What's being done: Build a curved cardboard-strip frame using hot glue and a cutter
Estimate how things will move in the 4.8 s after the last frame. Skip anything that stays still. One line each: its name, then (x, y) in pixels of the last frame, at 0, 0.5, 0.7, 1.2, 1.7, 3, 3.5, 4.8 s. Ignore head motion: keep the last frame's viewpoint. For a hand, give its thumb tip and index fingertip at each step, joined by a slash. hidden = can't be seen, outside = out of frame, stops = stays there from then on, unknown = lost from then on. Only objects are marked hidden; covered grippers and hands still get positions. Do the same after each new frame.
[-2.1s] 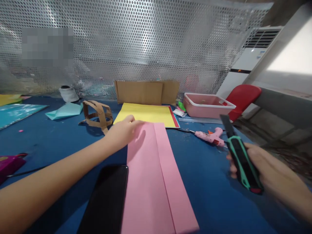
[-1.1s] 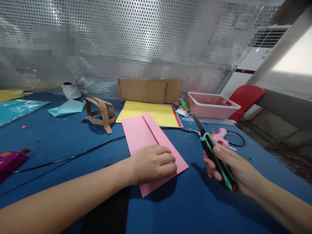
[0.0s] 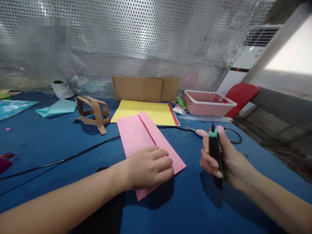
pink paper sheet: (146, 142) (143, 140) (144, 140) (150, 146) (151, 148) (142, 159) (141, 158) (139, 159)
green and black utility knife: (215, 155) (234, 180) (220, 193) (220, 191) (219, 185) (204, 207) (198, 202) hidden
left hand: (172, 171)/(170, 171) (170, 174)/(168, 153) (171, 184)/(171, 152) (165, 204)/(161, 164) (145, 210)/(155, 169) outside/(188, 182) outside/(188, 181) outside/(188, 183)
right hand: (216, 129)/(205, 150) (233, 187)/(213, 162) (232, 205)/(210, 186) (235, 209)/(210, 189) (234, 202)/(209, 179) outside/(201, 213) outside/(200, 211) unknown

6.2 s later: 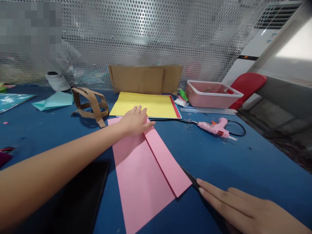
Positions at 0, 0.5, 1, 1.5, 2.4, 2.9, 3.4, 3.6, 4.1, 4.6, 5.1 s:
pink paper sheet: (146, 168) (151, 184) (139, 170) (137, 169) (137, 169) (137, 169) (137, 168) (137, 168) (136, 168) (148, 179) (151, 191)
green and black utility knife: (196, 184) (199, 192) (203, 201) (197, 195) (195, 189) (195, 190) (200, 198) (200, 198) (199, 196) (199, 195) (201, 201)
left hand: (154, 123)/(145, 111) (156, 134)/(148, 119) (191, 205)/(171, 153) (193, 208)/(171, 152) stops

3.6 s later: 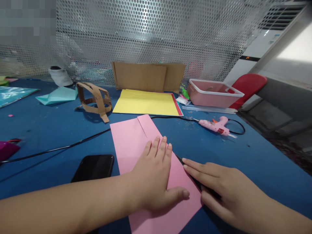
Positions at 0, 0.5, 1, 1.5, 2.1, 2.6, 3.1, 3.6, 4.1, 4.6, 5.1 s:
pink paper sheet: (141, 160) (141, 160) (151, 171) (154, 182) (156, 188) (155, 188) (155, 188) (155, 188) (156, 189) hidden hidden
green and black utility knife: (201, 187) (200, 186) (200, 185) (201, 189) (200, 197) (197, 193) (196, 193) (191, 181) (189, 178) (183, 164) (185, 163)
left hand: (194, 194)/(171, 146) (186, 189)/(171, 147) (147, 118)/(144, 113) (153, 128)/(148, 128) (171, 159)/(160, 131) stops
right hand: (204, 183)/(182, 169) (203, 184)/(181, 167) (204, 183)/(183, 167) (222, 200)/(193, 182) (224, 210)/(191, 188) (210, 200)/(184, 178) (207, 196)/(183, 176) (200, 182)/(179, 165) (198, 178)/(178, 162) (188, 165)/(173, 151) (181, 155)/(168, 143)

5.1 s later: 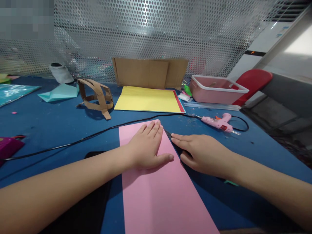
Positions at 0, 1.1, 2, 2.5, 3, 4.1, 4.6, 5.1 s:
pink paper sheet: hidden (157, 181) (155, 154) (156, 94) (159, 95) stops
green and black utility knife: (188, 159) (191, 147) (245, 148) (236, 146) (190, 137) stops
pink hot glue gun: (219, 123) (219, 123) (219, 123) (219, 123) (219, 123) (276, 93) (227, 151) (217, 162)
cardboard-strip frame: (96, 96) (96, 96) (96, 96) (96, 96) (96, 96) (100, 90) (150, 120) (153, 126)
right hand: (183, 151)/(170, 139) (189, 144)/(177, 134) (241, 153)/(225, 141) (235, 155)/(223, 148) (233, 112)/(219, 114) (254, 95)/(247, 87) (216, 138)/(207, 134) (210, 146)/(207, 149)

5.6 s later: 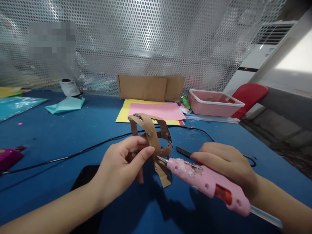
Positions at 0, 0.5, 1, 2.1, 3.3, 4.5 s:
pink hot glue gun: (209, 181) (209, 183) (208, 184) (206, 191) (212, 191) (215, 184)
left hand: (154, 148)/(149, 150) (155, 150)/(149, 156) (151, 148)/(147, 156) (153, 150)/(149, 158) (152, 148)/(148, 158) (150, 147)/(147, 156)
right hand: (201, 168)/(193, 163) (204, 169)/(205, 173) (204, 172)/(203, 172) (202, 175)/(197, 175) (209, 170)/(208, 176) (213, 168)/(202, 165)

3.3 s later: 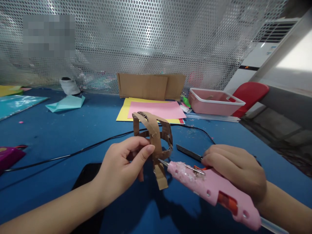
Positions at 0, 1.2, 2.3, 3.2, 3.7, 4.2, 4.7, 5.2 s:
pink hot glue gun: (213, 189) (216, 182) (219, 181) (222, 178) (217, 179) (223, 144) (225, 130) (225, 130)
cardboard-strip frame: (154, 139) (151, 137) (150, 136) (150, 135) (148, 134) (128, 111) (115, 103) (112, 98)
left hand: (153, 147)/(149, 157) (151, 145)/(148, 154) (148, 143)/(147, 152) (147, 142)/(146, 151) (145, 141)/(146, 150) (119, 115)/(120, 121) (108, 106)/(112, 110) (101, 101)/(106, 104)
right hand: (210, 168)/(209, 174) (214, 166)/(203, 163) (217, 168)/(216, 170) (218, 161)/(220, 168) (214, 163)/(216, 172) unknown

